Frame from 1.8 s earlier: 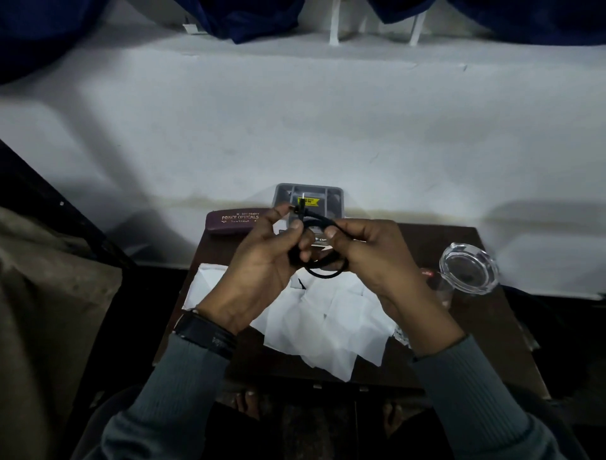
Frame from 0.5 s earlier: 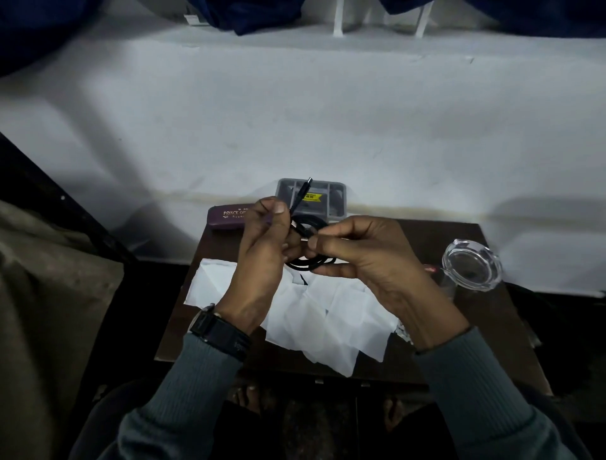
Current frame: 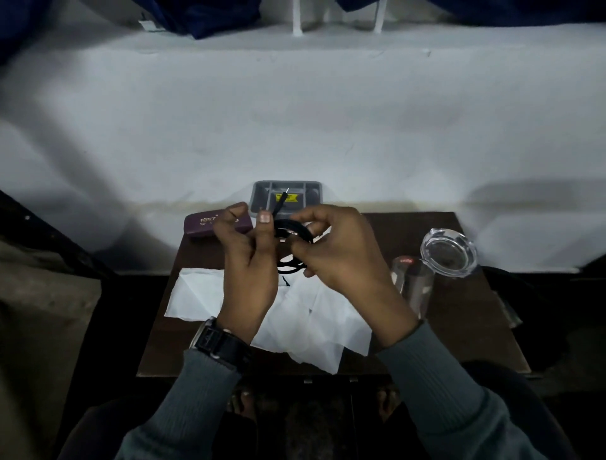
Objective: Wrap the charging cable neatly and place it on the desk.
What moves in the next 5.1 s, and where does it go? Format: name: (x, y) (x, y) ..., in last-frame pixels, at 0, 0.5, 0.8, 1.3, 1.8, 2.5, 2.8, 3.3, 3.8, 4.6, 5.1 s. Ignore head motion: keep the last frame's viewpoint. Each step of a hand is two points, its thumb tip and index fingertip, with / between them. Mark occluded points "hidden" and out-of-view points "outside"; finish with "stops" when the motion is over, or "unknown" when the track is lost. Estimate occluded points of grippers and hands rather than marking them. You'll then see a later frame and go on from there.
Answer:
black charging cable: (289, 245) (304, 249) (294, 248) (287, 240) (293, 241) (287, 229) (296, 236) (310, 229) (302, 232) (313, 236) (315, 277)
left hand: (265, 215)/(250, 205) (294, 223)/(274, 208) (270, 214)/(268, 209) (263, 212)/(265, 212) (284, 213)/(270, 200) (290, 218)/(257, 179) (289, 221)/(270, 190) (295, 225)/(272, 186) (274, 215)/(271, 203) (252, 200)/(258, 200) (298, 235)/(303, 233)
right hand: (296, 238)/(286, 223) (311, 237)/(307, 231) (317, 218)/(311, 210) (297, 224)/(302, 214) (303, 226)/(296, 215) (304, 220)/(302, 202) (302, 231)/(307, 207) (312, 223)/(325, 203) (314, 228)/(312, 200) (319, 227)/(312, 203) (319, 258)/(286, 228)

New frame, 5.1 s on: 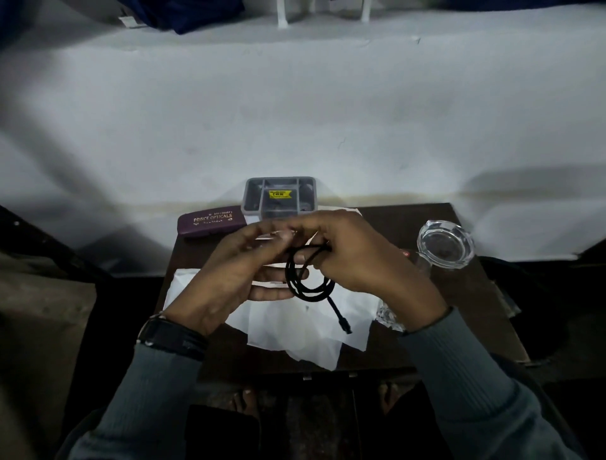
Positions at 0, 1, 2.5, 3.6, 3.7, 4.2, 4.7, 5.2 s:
black charging cable: (310, 274) (304, 257) (289, 235) (274, 230) (276, 235) (292, 233) (292, 243) (304, 236)
left hand: (290, 232)/(296, 230) (281, 236)/(301, 231) (267, 219)/(262, 194) (246, 207)/(247, 190) (247, 209)/(248, 190) (271, 213)/(271, 198) (267, 223)/(261, 199) (288, 231)/(287, 204)
right hand: (313, 255)/(278, 226) (306, 243)/(288, 238) (301, 239)/(316, 246) (295, 252)/(282, 226) (298, 233)/(284, 226) (303, 241)/(295, 225) (294, 240)/(291, 221) (312, 236)/(309, 222)

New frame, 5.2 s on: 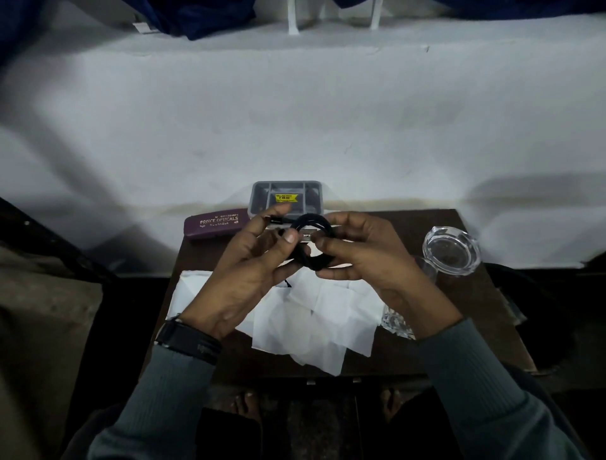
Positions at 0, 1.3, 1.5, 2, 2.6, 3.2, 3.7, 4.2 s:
black charging cable: (312, 241) (316, 238) (301, 239) (294, 250) (302, 250) (320, 235) (310, 231) (302, 228)
left hand: (297, 236)/(294, 208) (297, 239)/(293, 209) (286, 228)/(277, 212) (283, 226)/(279, 212) (290, 225)/(274, 196) (314, 264)/(291, 204) (301, 233)/(285, 199) (290, 222)/(278, 195)
right hand: (319, 241)/(316, 227) (330, 219)/(313, 233) (322, 235)/(305, 236) (317, 237)/(300, 242) (309, 247)/(302, 241) (329, 229)/(323, 222) (338, 218)/(322, 227) (332, 228)/(313, 235)

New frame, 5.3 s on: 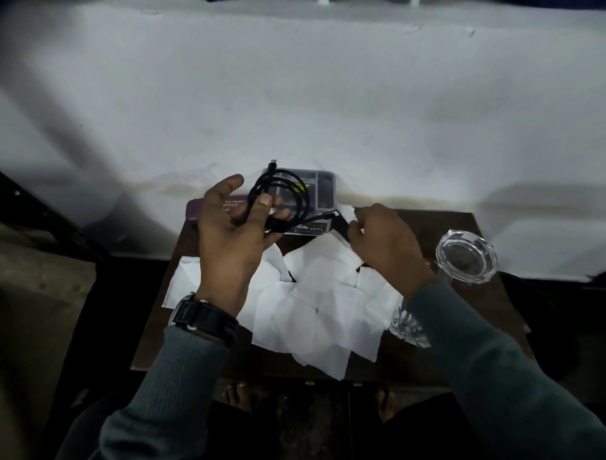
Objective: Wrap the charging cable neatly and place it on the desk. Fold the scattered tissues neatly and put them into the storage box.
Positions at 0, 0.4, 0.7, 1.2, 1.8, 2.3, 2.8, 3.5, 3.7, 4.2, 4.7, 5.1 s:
black charging cable: (279, 199) (287, 200) (305, 201) (309, 208) (325, 227) (319, 228) (321, 228) (367, 212) (355, 222) (349, 218) stops
white square tissue: (348, 214) (312, 273) (329, 279) stops
left hand: (265, 196)/(244, 179) (273, 197)/(254, 182) (288, 203)/(271, 184) (301, 208)/(267, 177) (299, 203)/(294, 196) (292, 198)/(288, 208) (294, 204)/(294, 212) (292, 213)/(282, 200) (288, 212)/(276, 201) (280, 212)/(277, 206) (289, 255)/(289, 242) (313, 276)/(295, 253)
right hand: (357, 223)/(364, 232) (320, 227)/(312, 234) (345, 210)/(344, 213) (328, 221)/(321, 204) (328, 236)/(330, 215) (347, 214)/(326, 223) (359, 200)/(323, 223) (379, 213)/(383, 209) (369, 219)/(373, 216) (372, 211)/(379, 209) (379, 243)/(376, 237) (355, 255)/(351, 244)

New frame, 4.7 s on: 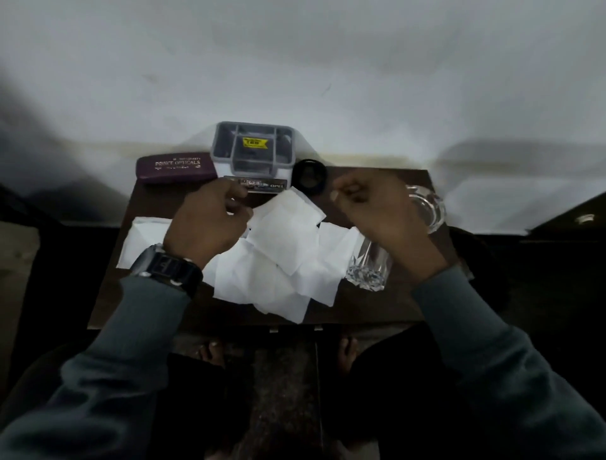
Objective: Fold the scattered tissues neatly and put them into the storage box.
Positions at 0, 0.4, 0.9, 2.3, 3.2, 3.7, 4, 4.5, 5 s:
white square tissue: (286, 228) (286, 228) (286, 228) (284, 175) (238, 175) (203, 168) (183, 164) (178, 166) (186, 171)
left hand: (246, 209)/(246, 197) (273, 231)/(256, 210) (265, 224)/(254, 200) (257, 173)/(251, 158) (179, 148)/(257, 148) unknown
right hand: (335, 194)/(332, 189) (314, 209)/(310, 199) (316, 204)/(314, 197) (297, 180)/(298, 185) (260, 172)/(252, 157) (289, 223)/(304, 207) (282, 225)/(257, 216) (286, 198)/(277, 193) (271, 236)/(236, 233)

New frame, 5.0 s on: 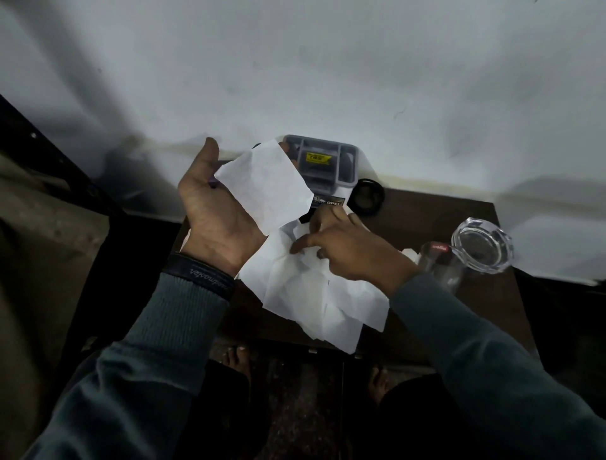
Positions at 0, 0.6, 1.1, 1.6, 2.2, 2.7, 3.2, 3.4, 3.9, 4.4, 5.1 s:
white square tissue: (265, 186) (264, 186) (267, 187) (266, 190) (285, 193) (279, 184) (291, 191) (292, 195) (294, 205) (296, 214) hidden
few white tissues: (327, 248) (321, 247) (351, 246) (342, 206) (326, 215) (343, 210) (349, 214) (338, 213) (342, 215) (345, 189) (332, 214)
left hand: (221, 144)/(258, 161) (228, 136)/(271, 156) (228, 139)/(258, 155) (231, 146)/(267, 155) (288, 156)/(343, 180) (304, 186)/(315, 179) (322, 200)/(333, 195) (326, 199)/(350, 198) (300, 183)/(339, 188) (282, 168)/(324, 165) (322, 198)/(328, 188)
right hand: (322, 254)/(289, 246) (315, 255)/(307, 250) (341, 222)/(337, 214) (374, 172)/(375, 164) (344, 179)/(343, 170) (374, 182)/(378, 157) (365, 172)/(362, 152) (352, 177)/(358, 160) (358, 189)/(364, 175) (370, 166)/(375, 150) (341, 207)/(344, 187)

